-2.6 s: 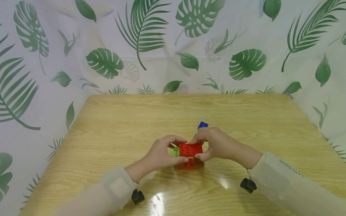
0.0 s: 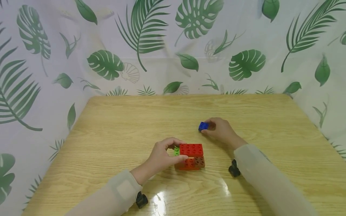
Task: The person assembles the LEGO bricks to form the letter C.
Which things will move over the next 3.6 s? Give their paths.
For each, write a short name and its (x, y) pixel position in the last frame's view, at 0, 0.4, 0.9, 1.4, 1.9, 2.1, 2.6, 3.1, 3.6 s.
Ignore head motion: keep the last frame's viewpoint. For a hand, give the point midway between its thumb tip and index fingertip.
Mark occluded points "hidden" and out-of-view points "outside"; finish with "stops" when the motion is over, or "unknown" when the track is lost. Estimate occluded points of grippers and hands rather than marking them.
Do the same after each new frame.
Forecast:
small blue LEGO brick: (203, 127) (203, 133) (205, 150) (204, 154) (205, 154) (205, 153) (205, 152) (205, 153) hidden
right hand: (206, 126) (206, 133) (205, 148) stops

